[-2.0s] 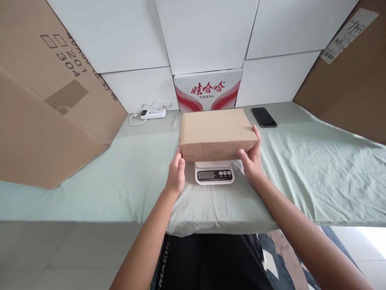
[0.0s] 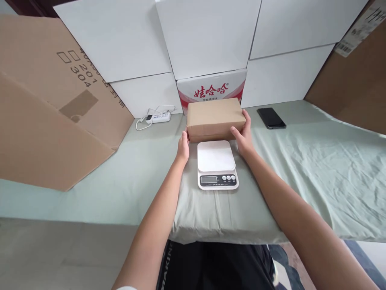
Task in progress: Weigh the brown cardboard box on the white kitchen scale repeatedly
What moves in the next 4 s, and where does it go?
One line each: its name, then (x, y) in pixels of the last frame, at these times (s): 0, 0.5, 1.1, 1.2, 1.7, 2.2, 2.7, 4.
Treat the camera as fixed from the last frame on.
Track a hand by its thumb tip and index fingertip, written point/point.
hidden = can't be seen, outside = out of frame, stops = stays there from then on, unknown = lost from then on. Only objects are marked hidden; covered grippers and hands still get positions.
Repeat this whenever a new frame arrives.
small brown cardboard box: (215, 120) (212, 124) (213, 123) (213, 123) (213, 122) (223, 117) (222, 138) (221, 140)
left hand: (182, 128)/(191, 123) (180, 128)/(191, 126) (176, 129)/(182, 126) (177, 129)/(185, 126) (184, 130)/(191, 126) (181, 143)/(193, 127) (181, 161)/(193, 148) (166, 153)/(171, 139)
right hand: (229, 130)/(241, 110) (227, 131)/(237, 111) (235, 129)/(245, 111) (234, 129)/(243, 112) (227, 133)/(240, 110) (245, 140)/(264, 105) (239, 162)/(263, 130) (263, 149)/(269, 129)

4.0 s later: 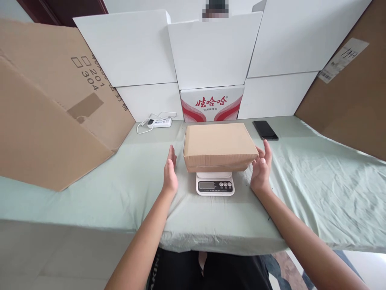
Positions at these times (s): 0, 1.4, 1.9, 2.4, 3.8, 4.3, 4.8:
small brown cardboard box: (219, 147) (221, 119) (215, 131) (215, 132) (220, 123) (215, 146) (218, 149)
left hand: (167, 158)/(171, 144) (177, 130)/(188, 122) (185, 134)/(191, 133) (165, 134)/(172, 128) (187, 135)/(193, 129) (180, 167)/(189, 151) (184, 167)/(189, 149)
right hand: (258, 158)/(263, 141) (252, 137)/(262, 113) (235, 137)/(239, 125) (256, 133)/(262, 125) (244, 137)/(253, 119) (240, 162)/(249, 140) (242, 164)/(250, 144)

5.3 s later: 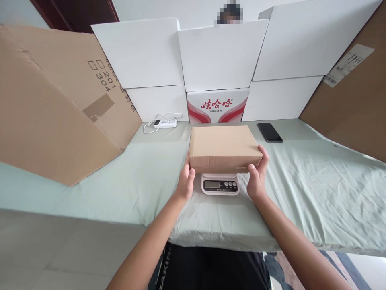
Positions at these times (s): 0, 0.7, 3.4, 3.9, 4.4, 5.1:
small brown cardboard box: (224, 149) (224, 149) (216, 132) (224, 127) (224, 146) (224, 148)
left hand: (193, 166)/(196, 148) (187, 165)/(186, 148) (191, 137)/(196, 134) (189, 144)/(193, 134) (190, 164)/(194, 154) (192, 164)/(194, 153)
right hand: (248, 164)/(256, 146) (262, 159)/(270, 143) (236, 139)/(236, 127) (246, 146)/(255, 123) (248, 166)/(259, 142) (250, 164)/(258, 143)

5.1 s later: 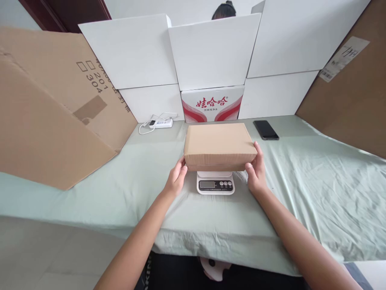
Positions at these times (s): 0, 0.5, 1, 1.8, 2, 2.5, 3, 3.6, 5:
small brown cardboard box: (219, 147) (219, 147) (219, 147) (219, 147) (219, 147) (219, 147) (219, 147) (219, 147) (216, 132)
left hand: (186, 164)/(189, 153) (185, 164)/(189, 152) (185, 164)/(189, 152) (181, 163)/(182, 148) (180, 163)/(181, 148) (179, 163)/(180, 148) (179, 163)/(179, 147) (186, 166)/(188, 149) (193, 138)/(194, 133)
right hand: (244, 163)/(252, 142) (247, 161)/(254, 140) (246, 161)/(252, 140) (248, 161)/(254, 140) (248, 160)/(254, 139) (249, 160)/(255, 139) (252, 158)/(257, 139) (247, 159)/(251, 140) (231, 139)/(239, 124)

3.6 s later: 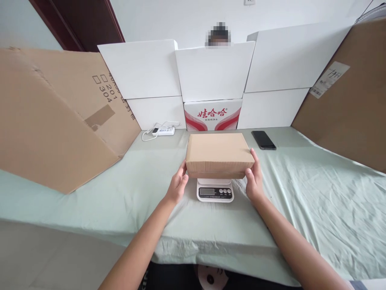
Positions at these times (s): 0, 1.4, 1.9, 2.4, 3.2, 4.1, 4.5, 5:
small brown cardboard box: (218, 155) (216, 141) (216, 141) (215, 142) (215, 141) (220, 157) stops
left hand: (187, 173)/(190, 156) (194, 146)/(195, 141) (193, 146)/(194, 142) (191, 146)/(192, 141) (192, 146)/(195, 142) (190, 172)/(198, 164) (189, 172)/(195, 162) (174, 170)/(173, 156)
right hand: (245, 168)/(249, 149) (230, 148)/(238, 134) (229, 148)/(237, 133) unknown

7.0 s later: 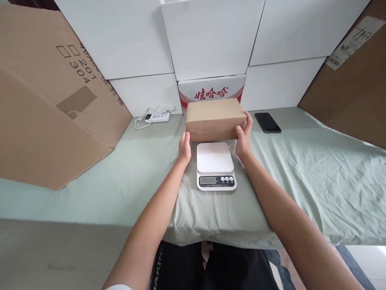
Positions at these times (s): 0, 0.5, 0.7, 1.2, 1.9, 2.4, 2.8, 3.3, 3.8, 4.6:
small brown cardboard box: (215, 120) (214, 124) (214, 124) (215, 124) (214, 124) (214, 124) (215, 124) (220, 132) (220, 142) (220, 141)
left hand: (186, 129)/(191, 123) (178, 128)/(180, 124) (178, 127)/(183, 123) (184, 129)/(192, 126) (186, 129)/(192, 125) (187, 130)/(193, 126) (188, 129)/(192, 126) (178, 156)/(187, 137) (188, 161)/(187, 146) (189, 162)/(186, 149)

